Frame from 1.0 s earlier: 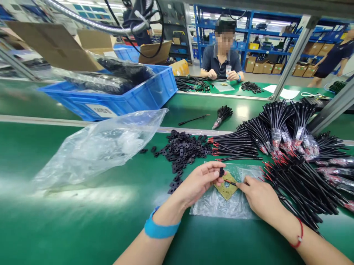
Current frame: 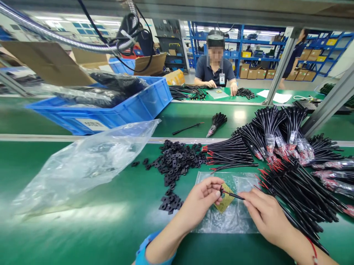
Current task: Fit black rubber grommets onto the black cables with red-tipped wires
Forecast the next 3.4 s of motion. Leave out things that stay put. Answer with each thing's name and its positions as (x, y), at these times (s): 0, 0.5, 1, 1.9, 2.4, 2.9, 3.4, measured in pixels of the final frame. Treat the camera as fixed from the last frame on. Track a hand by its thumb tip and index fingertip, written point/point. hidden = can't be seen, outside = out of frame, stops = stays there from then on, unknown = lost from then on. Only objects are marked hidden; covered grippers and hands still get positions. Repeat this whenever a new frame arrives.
black cable with red-tipped wires: (241, 198) (242, 200) (243, 209) (244, 204) (247, 212) (293, 195) hidden
black rubber grommet: (221, 191) (231, 197) (235, 206) (237, 202) (239, 208) hidden hidden
left hand: (225, 192)/(224, 185) (233, 199)/(228, 199) (232, 209)/(239, 210) (233, 206)/(237, 203) (234, 212)/(240, 204) (187, 204)/(188, 201) (187, 203)/(182, 207)
right hand: (248, 203)/(238, 197) (247, 205)/(239, 201) (245, 210)/(252, 226) (242, 208)/(239, 207) (242, 208)/(246, 221) (285, 189)/(290, 191) (239, 175)/(238, 174)

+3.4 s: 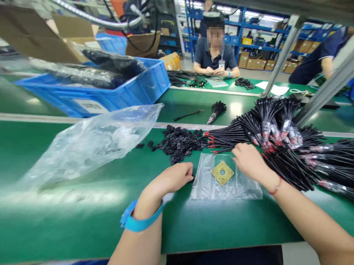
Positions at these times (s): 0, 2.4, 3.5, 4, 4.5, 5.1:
black cable with red-tipped wires: (239, 152) (240, 167) hidden hidden (234, 175) (242, 184)
black rubber grommet: (192, 178) (224, 163) hidden hidden hidden (236, 181)
left hand: (191, 176)/(187, 179) (228, 164)/(227, 161) unknown
right hand: (236, 155)/(235, 155) (244, 170)/(237, 168) (238, 179)/(240, 183) (238, 182)/(243, 190) (236, 179)/(235, 182) (241, 182)/(243, 191)

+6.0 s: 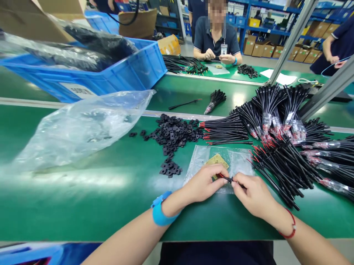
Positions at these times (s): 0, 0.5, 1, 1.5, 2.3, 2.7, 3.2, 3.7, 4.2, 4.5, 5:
black cable with red-tipped wires: (239, 183) (245, 193) (275, 169) hidden hidden hidden hidden hidden hidden hidden hidden
black rubber grommet: (230, 180) (236, 187) hidden hidden hidden hidden hidden hidden hidden hidden hidden
black cable with red-tipped wires: hidden hidden hidden hidden (234, 137) (235, 172) (233, 166) (233, 170) (232, 171) (232, 176) (231, 180)
black rubber grommet: hidden hidden hidden hidden (192, 151) (205, 153) (213, 157) (216, 164) (223, 170) (225, 173) (226, 178)
left hand: (226, 181)/(227, 183) (228, 187)/(233, 183) (179, 168)/(179, 163) (178, 165)/(177, 167) (193, 146)/(195, 145) (207, 156)/(208, 150) (213, 159)/(215, 154) (219, 167)/(218, 162) (227, 173)/(220, 171) (227, 176)/(223, 175) (227, 180)/(226, 183)
right hand: (234, 184)/(236, 191) (243, 190)/(240, 191) (271, 165)/(270, 159) (225, 139)/(223, 136) (233, 137)/(232, 134) (239, 175)/(228, 170) (238, 169)/(230, 167) (235, 172)/(228, 169) (235, 174)/(232, 178) (233, 176)/(235, 186) (231, 179)/(230, 189)

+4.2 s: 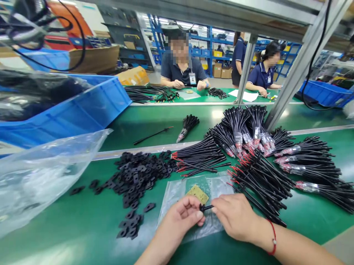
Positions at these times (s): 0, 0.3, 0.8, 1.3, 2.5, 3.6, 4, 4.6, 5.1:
black cable with red-tipped wires: (212, 207) (214, 213) (213, 218) (217, 206) (260, 181) hidden hidden hidden hidden
black rubber grommet: (201, 209) (206, 211) (208, 216) (208, 206) hidden hidden hidden hidden hidden
black cable with red-tipped wires: hidden hidden hidden hidden hidden (199, 163) (216, 198) (213, 199) (212, 205)
black rubber grommet: hidden hidden hidden hidden hidden (167, 193) (184, 195) (193, 198) (197, 206)
left hand: (205, 212)/(199, 210) (207, 215)/(203, 215) (209, 220)/(208, 223) (206, 214)/(205, 208) (154, 192)/(152, 189) (168, 196)/(169, 193) (187, 200)/(187, 195) (194, 200)/(196, 197) (200, 211)/(198, 204)
right hand: (216, 210)/(215, 214) (214, 213)/(218, 225) (213, 216)/(214, 230) (215, 211)/(211, 212) (255, 178)/(257, 178) (199, 166)/(195, 164) (219, 200)/(209, 200) (218, 201)/(211, 199) (215, 208)/(209, 207)

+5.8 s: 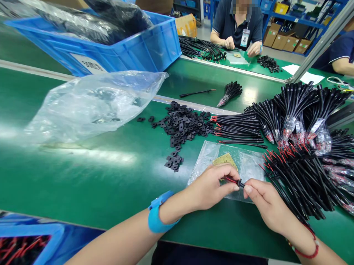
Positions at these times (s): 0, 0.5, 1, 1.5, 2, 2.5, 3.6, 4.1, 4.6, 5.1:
black cable with red-tipped wires: (247, 187) (249, 181) (248, 187) (306, 183) hidden hidden hidden hidden hidden hidden
black cable with red-tipped wires: hidden hidden hidden hidden (239, 144) (243, 133) (247, 168) (245, 172) (244, 177) (246, 185)
black rubber grommet: hidden hidden hidden hidden hidden hidden (227, 161) (231, 164) (236, 173) (240, 182)
left hand: (238, 188)/(238, 185) (238, 183)/(240, 179) (237, 186)/(241, 180) (177, 147)/(175, 144) (174, 147)/(176, 148) (180, 151)/(182, 147) (227, 166)/(231, 158) (233, 169)/(235, 160) (238, 180)/(232, 172) (238, 186)/(238, 186)
right hand: (246, 187)/(246, 203) (246, 185)/(241, 183) (243, 186)/(245, 198) (301, 179)/(303, 174) (239, 148)/(237, 147) (243, 136)/(238, 132) (250, 172)/(241, 167) (245, 176)/(237, 170) (247, 180)/(243, 186) (243, 182)/(243, 196)

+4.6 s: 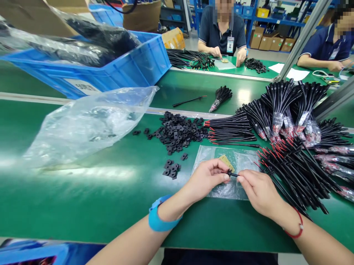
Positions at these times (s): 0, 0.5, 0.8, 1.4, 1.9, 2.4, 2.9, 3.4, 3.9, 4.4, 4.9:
black cable with red-tipped wires: (238, 175) (241, 183) (243, 177) (256, 180) (298, 168) hidden hidden hidden hidden hidden hidden
black rubber grommet: (230, 173) (235, 181) (233, 174) (244, 175) hidden hidden hidden hidden hidden hidden hidden
black cable with red-tipped wires: hidden hidden hidden hidden hidden (232, 145) (236, 163) (242, 170) (240, 170) (239, 172) (241, 176)
black rubber grommet: hidden hidden hidden hidden (186, 154) (197, 151) (204, 155) (218, 160) (222, 164) (228, 168) (233, 175)
left hand: (232, 179)/(226, 172) (233, 184)/(233, 185) (231, 179)/(233, 175) (224, 175)/(227, 164) (184, 158)/(186, 157) (196, 154)/(199, 153) (203, 158)/(208, 156) (219, 164)/(219, 161) (225, 167)/(224, 163) (230, 170)/(226, 167) (236, 179)/(233, 175)
right hand: (240, 178)/(238, 185) (237, 180)/(239, 194) (238, 179)/(235, 181) (250, 180)/(251, 186) (287, 166)/(294, 165) (230, 147)/(228, 147) (238, 164)/(227, 159) (243, 172)/(234, 168) (243, 175)/(233, 170) (241, 176)/(236, 174) (244, 176)/(244, 188)

